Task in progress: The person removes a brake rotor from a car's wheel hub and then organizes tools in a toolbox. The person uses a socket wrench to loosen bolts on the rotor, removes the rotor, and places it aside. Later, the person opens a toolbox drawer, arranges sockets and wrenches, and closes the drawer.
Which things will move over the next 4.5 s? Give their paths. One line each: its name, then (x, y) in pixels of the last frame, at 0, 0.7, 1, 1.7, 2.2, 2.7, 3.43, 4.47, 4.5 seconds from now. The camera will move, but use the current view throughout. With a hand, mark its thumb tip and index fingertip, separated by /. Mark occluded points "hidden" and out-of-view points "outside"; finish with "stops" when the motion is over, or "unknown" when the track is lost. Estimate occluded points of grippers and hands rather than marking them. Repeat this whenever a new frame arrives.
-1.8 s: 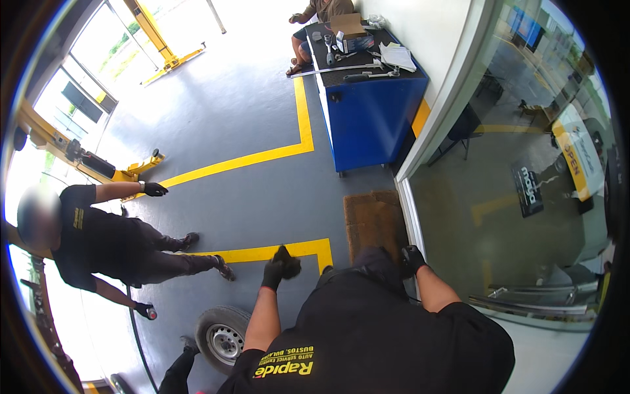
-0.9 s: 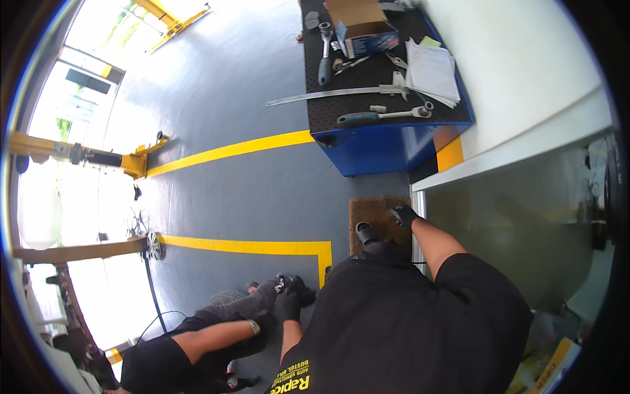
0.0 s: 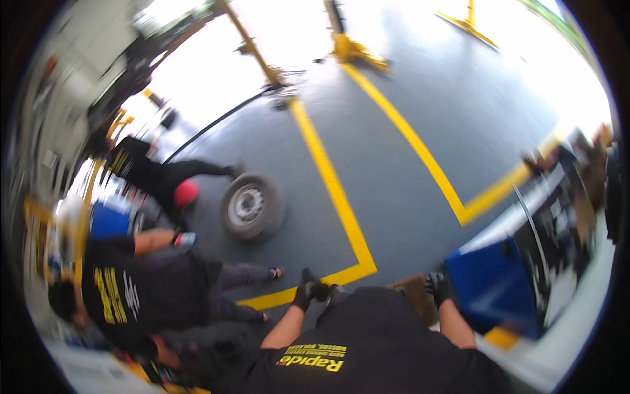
ratchet wrench with blue-gray handle: (535, 277) (535, 277) (535, 277) (525, 281) (526, 279) (531, 274) (531, 270) (406, 252) (391, 248)
chrome socket: (543, 303) (543, 303) (543, 303) (537, 311) hidden hidden (549, 295) (429, 197) (408, 189)
black rag: (316, 289) (307, 215) (310, 279) (418, 242) (336, 273) (386, 269) (397, 267) (387, 291) (372, 289)
left hand: (309, 269)/(316, 281) (309, 209)/(314, 214) (335, 269)/(328, 270) (424, 240)/(420, 240) (345, 282)/(342, 278) (390, 274)/(391, 273) (402, 269)/(401, 268) (396, 279)/(399, 270) (380, 277)/(382, 268)
right hand: (429, 273)/(427, 275) (307, 255)/(306, 239) (504, 269)/(513, 266) (538, 302)/(539, 305) (549, 295)/(552, 294) (545, 296)/(544, 293) (539, 299)/(553, 286) (437, 217)/(425, 185) (418, 206)/(405, 181)

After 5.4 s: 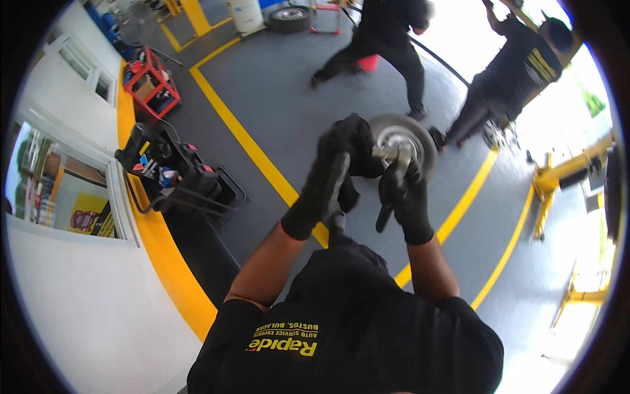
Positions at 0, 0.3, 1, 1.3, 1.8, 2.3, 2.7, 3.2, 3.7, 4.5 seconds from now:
ratchet wrench with blue-gray handle: (392, 192) (301, 90) (233, 10) outside outside outside outside outside outside outside
chrome socket: (380, 152) (283, 77) (230, 10) (213, 3) outside outside outside outside outside outside
black rag: (358, 148) (281, 69) (214, 13) outside outside outside outside outside outside outside
left hand: (339, 158)/(351, 134) (280, 66)/(280, 66) (202, 13)/(210, 7) outside outside outside outside outside outside outside
right hand: (389, 171)/(380, 159) (288, 91)/(287, 80) (235, 7)/(236, 4) outside outside outside outside outside outside outside

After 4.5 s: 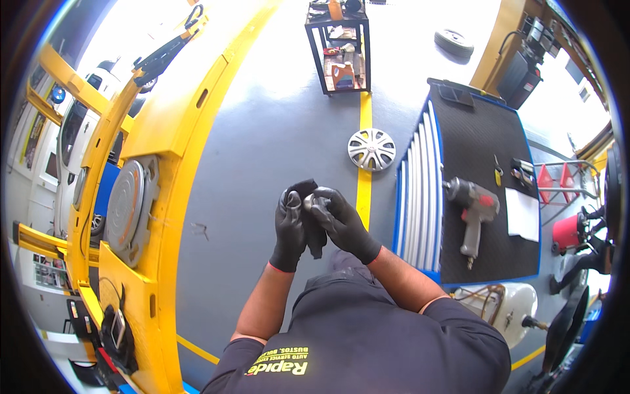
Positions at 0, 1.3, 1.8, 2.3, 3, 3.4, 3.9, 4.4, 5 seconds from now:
ratchet wrench with blue-gray handle: (323, 213) (409, 181) (470, 144) (471, 125) stops
chrome socket: (293, 200) (407, 97) hidden hidden (396, 96) (387, 93) (396, 76) (406, 59) (395, 52)
black rag: (309, 217) (391, 99) (365, 103) (367, 105) (383, 91) (377, 97) (390, 82) (397, 60) (401, 52)
left hand: (289, 194)/(305, 186) (405, 91)/(410, 102) (381, 93)/(390, 103) (384, 98)/(391, 103) (398, 84)/(408, 96) (396, 86)/(406, 98) (396, 77)/(407, 78) (396, 51)/(405, 47) (393, 41)/(404, 39)
right hand: (315, 209)/(312, 195) (433, 175)/(435, 181) (496, 138)/(508, 144) (378, 97)/(392, 95) (391, 94)/(403, 96) (392, 87)/(405, 92) (401, 90)/(402, 82) (409, 61)/(417, 59) (396, 62)/(411, 57)

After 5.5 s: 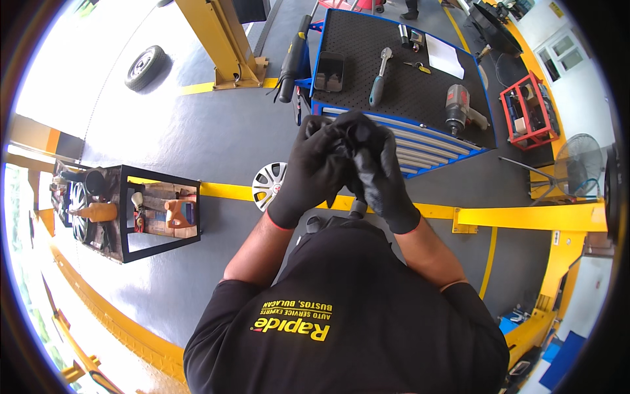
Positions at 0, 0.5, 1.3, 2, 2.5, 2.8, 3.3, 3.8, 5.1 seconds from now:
ratchet wrench with blue-gray handle: (380, 77) (380, 77) (380, 77) (380, 77) (380, 77) (380, 77) (380, 77) (380, 77) (437, 90)
black rag: (349, 143) (375, 166) (398, 208) (387, 213) (423, 213) (430, 216) (431, 217) (434, 214) (494, 141)
toolbox drawer with socket set: (402, 126) (402, 126) (402, 142) (391, 172) stops
left hand: (340, 150)/(347, 137) (358, 175)/(360, 168) (340, 151)/(344, 152) (395, 210)/(395, 184) (334, 178)/(328, 171) (331, 181)/(325, 176) (336, 179)/(325, 177) (333, 179)/(323, 177) (431, 111)/(424, 102)
right hand: (366, 146)/(354, 127) (373, 151)/(369, 141) (413, 203)/(408, 197) (386, 202)/(378, 188) (439, 195)/(433, 184) (447, 206)/(444, 195) (449, 206)/(446, 194) (452, 203)/(448, 192) (491, 141)/(486, 125)

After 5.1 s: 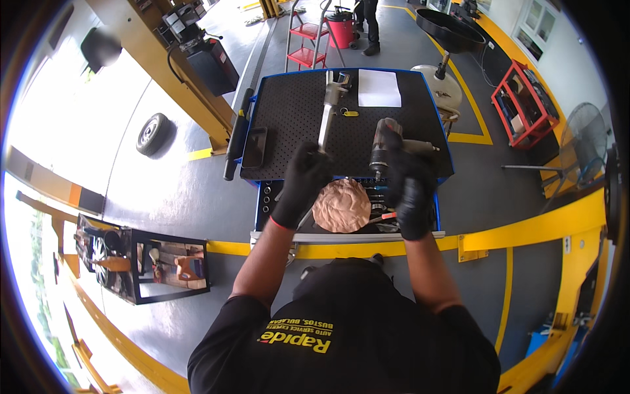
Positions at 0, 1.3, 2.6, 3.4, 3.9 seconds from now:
ratchet wrench with blue-gray handle: (323, 143) (338, 125) (369, 141) (361, 166) (344, 170)
black rag: (404, 175) (343, 113) (391, 97) (380, 119) (377, 121)
left hand: (328, 165)/(322, 157) (338, 164)/(333, 136) (355, 174)/(351, 153) (349, 193)/(345, 171) (331, 192)/(328, 170)
right hand: (396, 178)/(390, 160) (348, 110)/(371, 89) (428, 69)/(403, 70) (387, 92)/(389, 82) (389, 100)/(397, 90)

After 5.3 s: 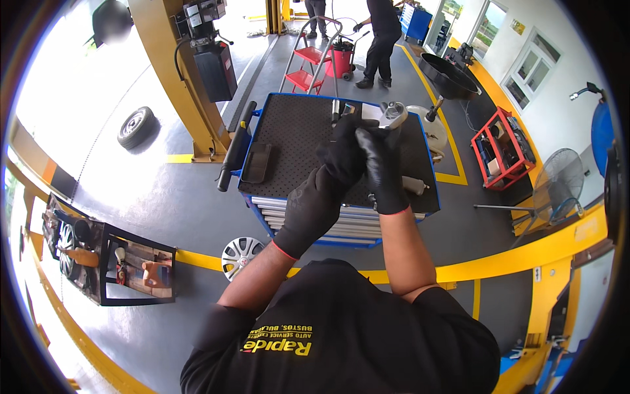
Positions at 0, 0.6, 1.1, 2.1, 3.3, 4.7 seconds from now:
ratchet wrench with blue-gray handle: (356, 154) (362, 140) (364, 145) (304, 162) (301, 183) (299, 168)
black rag: (345, 154) (368, 134) (347, 146) (325, 217) (316, 229) (322, 224)
left hand: (336, 192)/(331, 170) (351, 184)/(345, 161) (358, 187)/(351, 154) (275, 90)/(297, 100) (256, 109)/(275, 135) (264, 91)/(278, 115)
right hand: (362, 133)/(369, 115) (346, 154)/(347, 122) (365, 121)/(355, 113) (325, 205)/(319, 186) (317, 222)/(317, 190) (322, 213)/(321, 190)

